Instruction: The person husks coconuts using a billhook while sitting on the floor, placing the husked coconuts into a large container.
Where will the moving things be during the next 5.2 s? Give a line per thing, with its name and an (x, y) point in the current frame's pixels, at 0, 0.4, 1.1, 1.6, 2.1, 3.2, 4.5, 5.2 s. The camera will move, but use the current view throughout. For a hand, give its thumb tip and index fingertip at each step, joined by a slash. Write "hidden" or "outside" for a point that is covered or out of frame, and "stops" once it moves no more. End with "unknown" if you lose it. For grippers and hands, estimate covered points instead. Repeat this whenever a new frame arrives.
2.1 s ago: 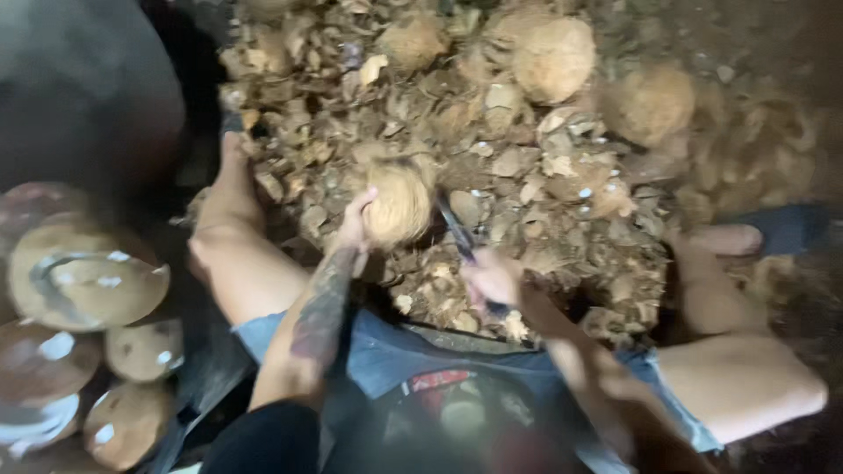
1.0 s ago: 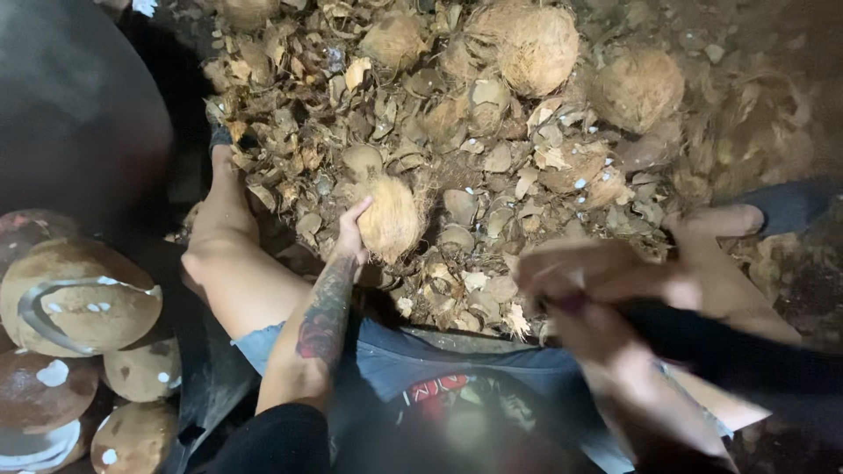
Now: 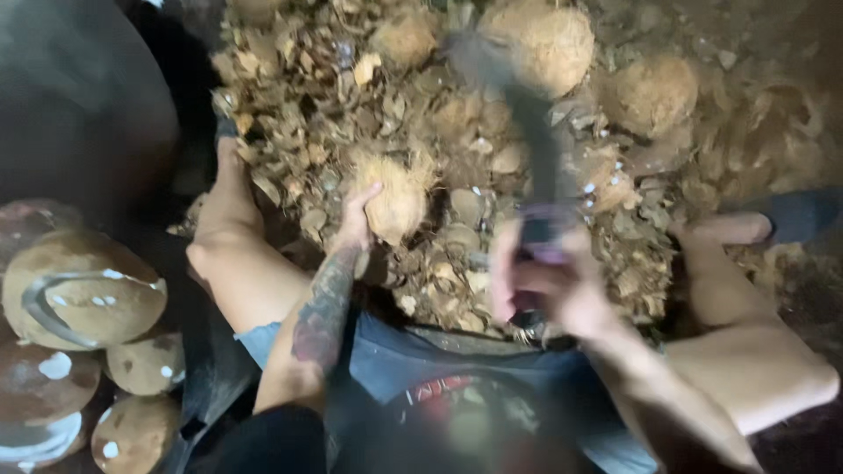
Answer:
fibrous brown coconut: (395, 200) (407, 229) (389, 199) (399, 191) (412, 193) (407, 194) (417, 198) (412, 210)
curved billhook with dark handle: (537, 178) (469, 262) (431, 226) (544, 227) (458, 253) (560, 309) (478, 241) (460, 267)
left hand: (379, 185)/(371, 178) (400, 200)/(394, 186) (367, 176)/(380, 169) (353, 168)/(377, 168) (366, 179)/(386, 171) (376, 174)/(391, 178) (383, 192)/(395, 180) (380, 191)/(394, 190)
right hand: (504, 270)/(493, 269) (470, 269)/(473, 281) (423, 261)/(423, 273) (501, 303)/(508, 304) (453, 285)/(461, 297) (503, 306)/(506, 318) (456, 288)/(460, 284) (462, 304)/(464, 308)

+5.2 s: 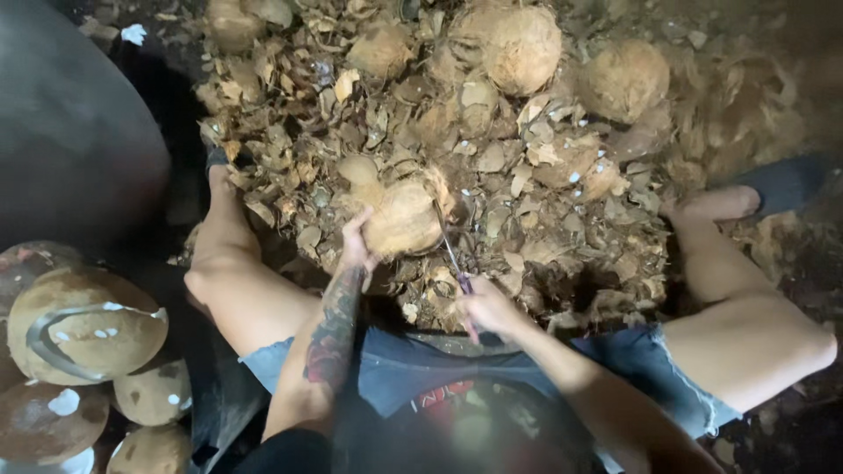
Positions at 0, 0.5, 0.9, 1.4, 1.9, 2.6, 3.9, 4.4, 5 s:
fibrous brown coconut: (404, 215) (397, 196) (403, 222) (399, 205) (398, 202) (391, 210) (398, 218) (387, 205) (399, 206)
curved billhook with dark handle: (456, 266) (518, 204) (466, 279) (460, 256) (525, 222) (461, 249) (453, 264) (412, 260) (453, 272)
left hand: (371, 198)/(385, 196) (359, 192)/(373, 186) (376, 204)/(385, 200) (362, 203)/(373, 197) (352, 199)/(367, 185) (357, 204)/(368, 193) (360, 204)/(368, 194) (349, 194)/(370, 180) (358, 189)/(371, 186)
right hand: (460, 303)/(463, 306) (481, 323)/(482, 314) (463, 309)/(469, 317) (496, 296)/(507, 302) (506, 301)/(509, 300) (446, 320)/(456, 334) (452, 303)/(463, 318) (408, 324)/(413, 324) (456, 305)/(460, 313)

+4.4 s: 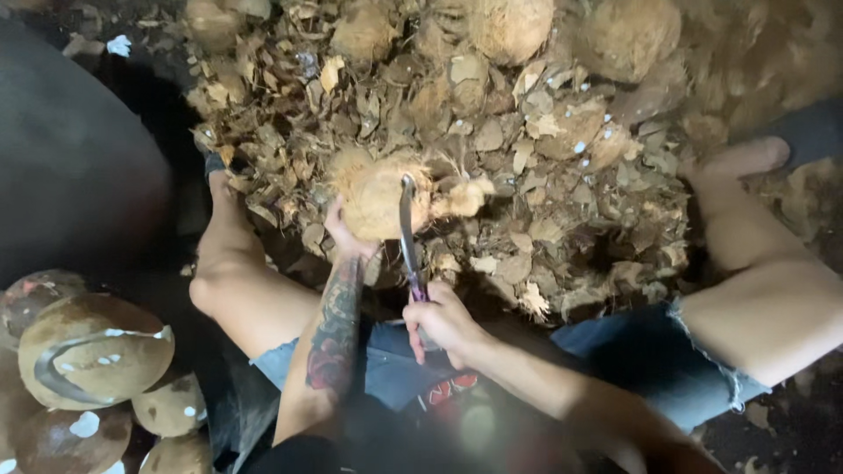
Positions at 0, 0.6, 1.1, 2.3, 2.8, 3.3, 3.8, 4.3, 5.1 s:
fibrous brown coconut: (385, 199) (397, 199) (392, 191) (382, 192) (400, 208) (395, 199) (397, 216) (414, 219) (412, 228)
curved billhook with dark handle: (410, 257) (458, 261) (482, 258) (459, 242) (474, 247) (455, 230) (495, 220) (486, 238) (472, 245)
left hand: (344, 193)/(365, 175) (353, 186)/(367, 181) (346, 186)/(361, 176) (333, 192)/(358, 174) (357, 195)/(373, 186) (350, 190)/(369, 184) (344, 187)/(362, 178) (398, 182)/(402, 187) (386, 205)/(393, 200)
right hand: (412, 323)/(417, 323) (464, 295)/(469, 303) (458, 271)/(462, 280) (448, 302)/(449, 300) (468, 286)/(477, 294) (462, 275)/(467, 283) (481, 274)/(482, 277) (489, 280)/(489, 284) (484, 278)/(489, 284)

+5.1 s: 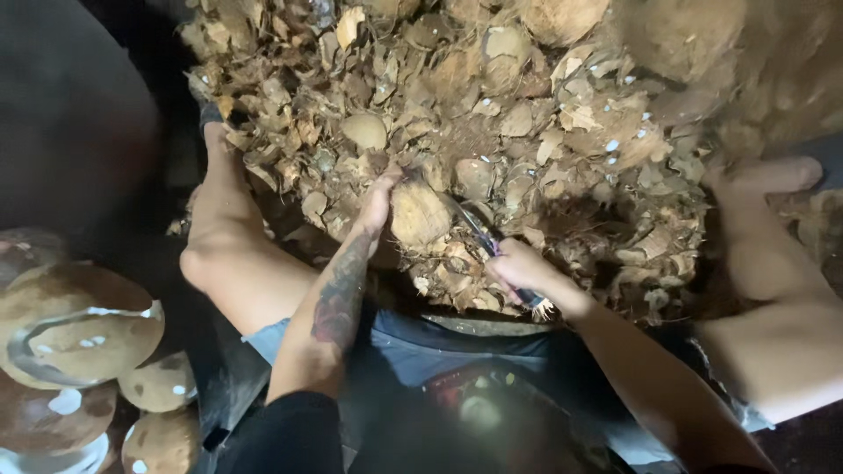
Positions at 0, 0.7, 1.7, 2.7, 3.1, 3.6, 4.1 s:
fibrous brown coconut: (419, 211) (426, 212) (421, 215) (439, 132) (431, 140) (432, 141) (444, 126)
curved billhook with dark handle: (482, 237) (463, 219) (480, 235) (567, 179) (486, 182) (460, 167) (730, 230)
left hand: (394, 184)/(402, 179) (395, 178)/(394, 178) (411, 184)/(385, 186) (415, 93)/(405, 101) (426, 113)/(398, 107) (413, 122)/(387, 135) (424, 95)/(394, 103)
right hand: (491, 273)/(495, 280) (446, 246)/(447, 252) (473, 267)/(475, 274) (537, 216)/(530, 214) (480, 213)/(479, 227) (434, 197)/(436, 203) (611, 180)/(593, 174)

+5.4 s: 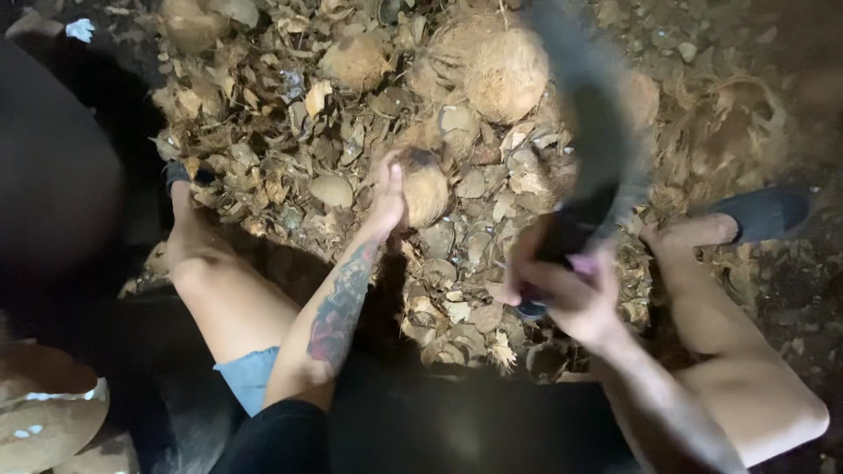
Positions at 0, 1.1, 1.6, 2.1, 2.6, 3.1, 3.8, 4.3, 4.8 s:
fibrous brown coconut: (421, 190) (422, 206) (420, 193) (424, 202) (424, 205) (440, 217) (433, 225) (420, 268) (429, 294)
curved billhook with dark handle: (593, 178) (449, 242) (473, 182) (472, 237) (449, 225) (456, 214) (490, 255) (512, 332) (512, 332)
left hand: (395, 164)/(402, 152) (397, 176)/(402, 167) (400, 157)/(401, 170) (412, 154)/(408, 163) (415, 167)/(407, 177) (418, 177)/(418, 177) (428, 215)/(407, 184) (424, 282)/(420, 222) (449, 272)/(424, 233)
right hand: (517, 274)/(515, 274) (442, 280)/(439, 281) (470, 249)/(469, 257) (477, 271)/(477, 281) (421, 259)/(419, 263) (446, 275)/(442, 266) (500, 298)/(510, 292) (434, 262)/(448, 235) (444, 266)/(447, 249)

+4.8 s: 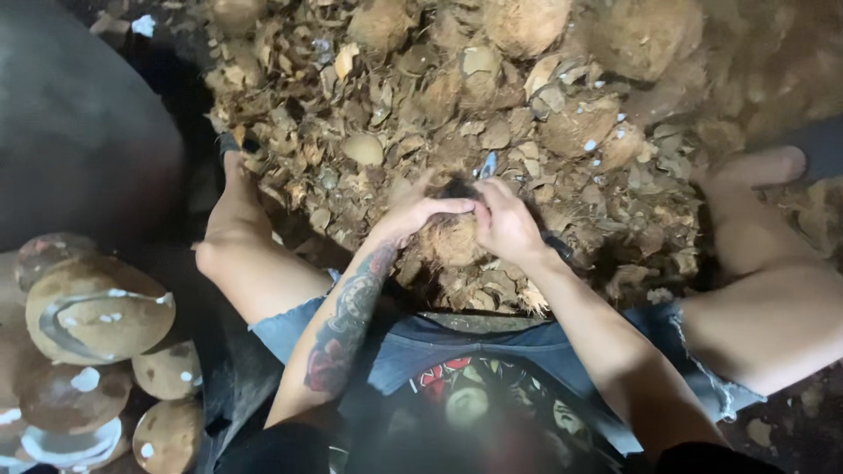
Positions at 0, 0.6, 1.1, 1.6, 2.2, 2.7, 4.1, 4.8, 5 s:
fibrous brown coconut: (454, 230) (459, 228) (470, 219) (470, 232) (453, 204) (451, 189) (507, 244) (444, 184) (443, 188)
strip of coconut husk: hidden hidden hidden hidden hidden hidden outside (776, 68) (747, 69)
left hand: (470, 202)/(447, 173) (453, 217)/(441, 180) (472, 192)/(466, 166) (469, 207)/(480, 184) (439, 188)/(458, 154) (428, 157)/(433, 153) (476, 243)/(489, 218) (429, 216)/(397, 171) (401, 211)/(399, 158)
right hand: (468, 203)/(471, 187) (556, 152)/(547, 144) (491, 158)/(492, 173) (470, 175)/(478, 185) (577, 87)/(532, 158) (454, 121)/(454, 126) outside (767, 116)/(762, 110) (723, 97)/(701, 90)

